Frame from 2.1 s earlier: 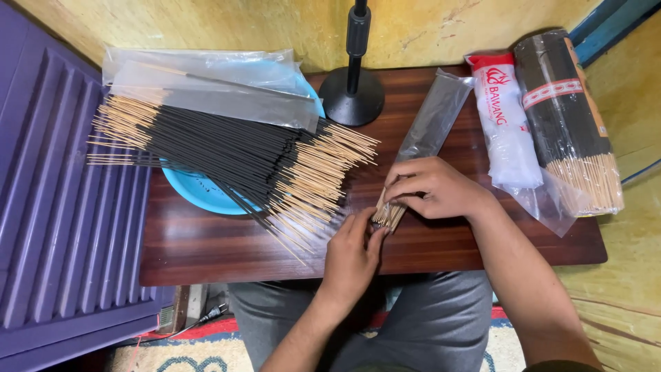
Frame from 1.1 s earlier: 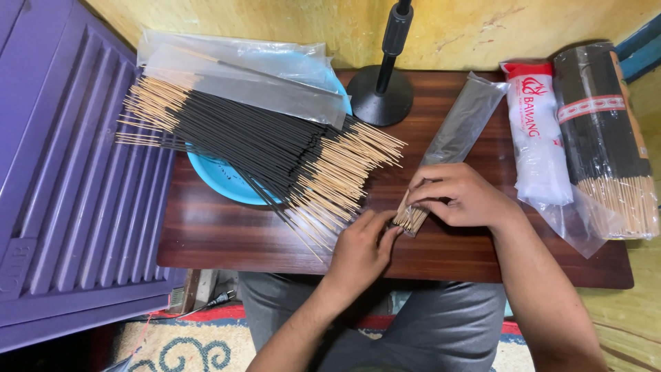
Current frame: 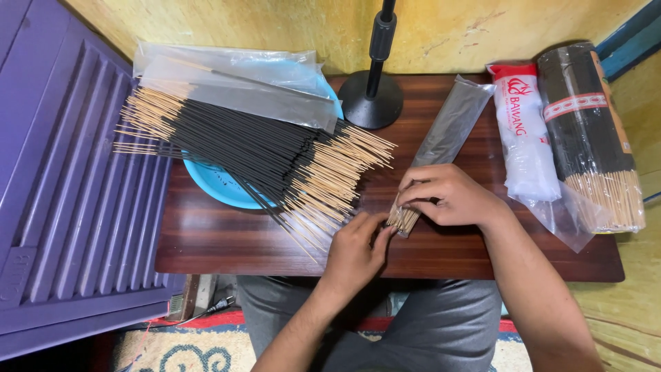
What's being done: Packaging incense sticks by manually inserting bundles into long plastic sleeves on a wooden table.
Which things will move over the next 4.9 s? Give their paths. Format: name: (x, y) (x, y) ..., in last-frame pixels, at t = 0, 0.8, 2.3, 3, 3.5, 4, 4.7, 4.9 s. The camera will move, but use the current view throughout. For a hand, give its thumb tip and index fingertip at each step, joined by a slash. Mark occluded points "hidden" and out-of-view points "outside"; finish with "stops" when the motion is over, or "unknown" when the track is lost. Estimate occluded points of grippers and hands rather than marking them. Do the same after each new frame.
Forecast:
clear plastic sleeve filled with incense sticks: (437, 156) (434, 155) (436, 156) (433, 157) (434, 157) (432, 158) (417, 158) (416, 155)
left hand: (394, 229)/(392, 218) (390, 227)/(389, 219) (400, 236)/(390, 212) (393, 232)/(385, 217) (385, 229)/(384, 221) (381, 231)/(380, 225) (241, 181)/(250, 154) (233, 186)/(250, 154)

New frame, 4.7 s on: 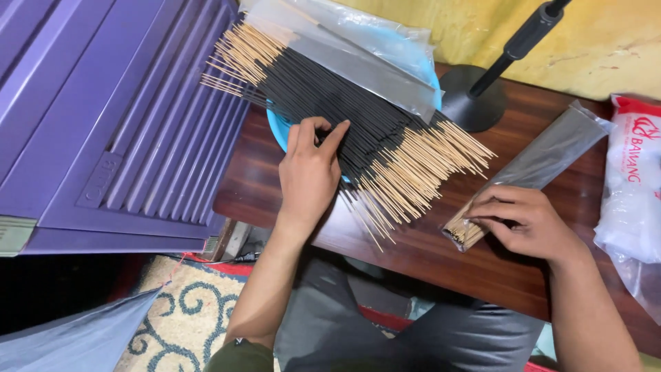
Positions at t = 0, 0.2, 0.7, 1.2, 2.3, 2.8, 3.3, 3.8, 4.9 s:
clear plastic sleeve filled with incense sticks: (525, 176) (523, 172) (524, 169) (541, 178) (552, 178) (555, 182) (550, 181) (543, 180) (550, 180)
single black incense stick: hidden hidden hidden (376, 192) (394, 283) (395, 276) (402, 275) (389, 279) (447, 255)
left hand: (325, 148)/(345, 123) (314, 151)/(343, 123) (326, 136)/(347, 129) (450, 231)/(461, 238) (438, 254)/(445, 241) (454, 236)/(458, 231) (458, 237)/(459, 224) (415, 269)/(415, 251) (456, 258)/(453, 242)
right hand: (476, 217)/(467, 217) (477, 215)/(468, 216) (475, 212)/(466, 215) (479, 212)/(471, 218) (490, 213)/(481, 219) (486, 218)/(478, 220) (481, 219)/(479, 223) (494, 218)/(476, 218) (492, 216)/(480, 221)

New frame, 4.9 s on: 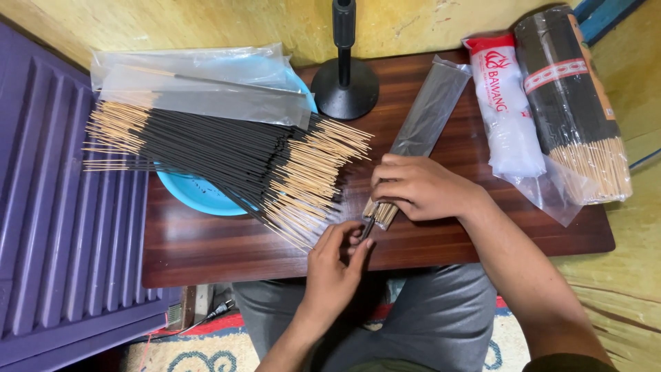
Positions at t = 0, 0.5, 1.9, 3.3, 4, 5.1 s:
clear plastic sleeve filled with incense sticks: (416, 142) (416, 145) (411, 146) (415, 145) (408, 146) (390, 142)
single black incense stick: (360, 241) (366, 234) (380, 190) hidden hidden hidden
left hand: (369, 241)/(363, 227) (362, 246)/(363, 236) (359, 267)/(357, 247) (375, 226)/(372, 225) (374, 222)/(364, 223) (205, 189)/(202, 188)
right hand: (385, 191)/(377, 199) (382, 194)/(375, 203) (382, 191)/(371, 206) (380, 197)/(376, 204) (373, 199)/(370, 207) (365, 204)/(359, 200)

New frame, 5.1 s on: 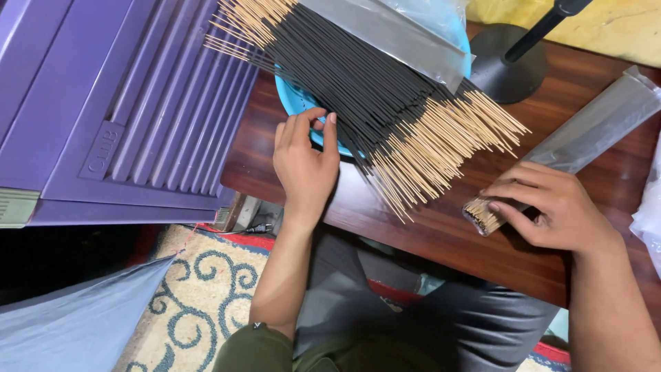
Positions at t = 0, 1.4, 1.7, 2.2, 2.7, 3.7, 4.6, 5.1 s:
clear plastic sleeve filled with incense sticks: (563, 151) (567, 150) (569, 152) (585, 158) (629, 168) (621, 169) (599, 169) (585, 163)
single black incense stick: hidden hidden hidden (299, 154) (413, 265) (452, 317) (428, 312) (424, 308)
left hand: (329, 117)/(324, 115) (333, 106)/(331, 115) (332, 110)/(330, 115) (424, 215)/(419, 212) (502, 257)/(499, 252) (468, 269)/(473, 283) (452, 271)/(448, 281) (443, 275)/(444, 284)
right hand: (489, 204)/(482, 197) (492, 202)/(485, 197) (492, 203)/(485, 199) (504, 202)/(492, 199) (524, 248)/(513, 247) (519, 251)/(512, 253) (514, 204)/(508, 197) (509, 186)/(504, 186)

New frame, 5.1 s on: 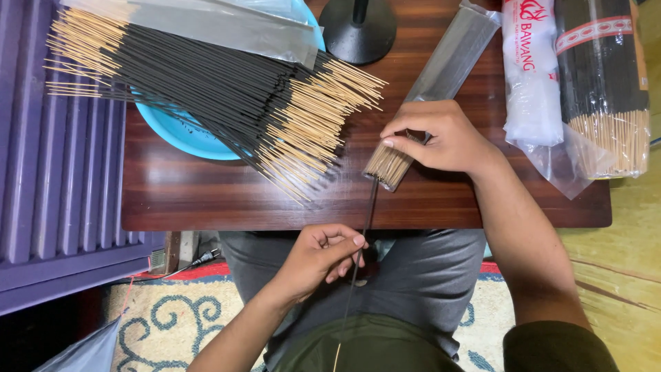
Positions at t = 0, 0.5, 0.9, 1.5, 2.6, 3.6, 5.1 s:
single black incense stick: (354, 274) (356, 276) (354, 256) (356, 224) (341, 239) (359, 206) (392, 160)
left hand: (362, 238)/(367, 245) (368, 227)/(376, 232) (371, 210)/(373, 212) (374, 183)/(374, 185) (349, 225)/(350, 230) (356, 211)/(355, 208) (372, 198)/(370, 191)
right hand: (384, 137)/(378, 139) (383, 142)/(377, 142) (388, 151)/(378, 151) (388, 155)/(381, 158) (399, 146)/(383, 158) (400, 149)/(384, 160) (397, 149)/(392, 161)

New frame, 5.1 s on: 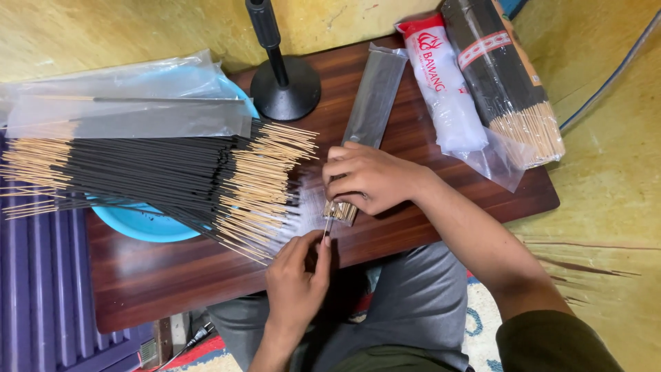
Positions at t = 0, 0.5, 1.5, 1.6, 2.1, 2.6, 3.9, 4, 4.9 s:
clear plastic sleeve filled with incense sticks: (364, 135) (359, 138) (358, 136) (359, 135) (360, 138) (362, 149) (339, 146) (339, 146) (339, 126)
single black incense stick: (335, 202) (334, 185) hidden hidden hidden hidden hidden hidden hidden
left hand: (325, 241)/(323, 234) (319, 258)/(323, 241) (330, 219)/(320, 221) (330, 218)/(320, 219) (330, 224)/(326, 216) (328, 232)/(329, 237) (355, 237)/(331, 220) (355, 235)/(332, 215) (364, 214)/(345, 177)
right hand: (335, 190)/(334, 202) (329, 198)/(330, 205) (327, 201)/(331, 205) (327, 199)/(331, 205) (330, 200)/(326, 208) (357, 108)/(355, 95) (341, 133)/(327, 117) (342, 134)/(326, 118) (343, 118)/(331, 100)

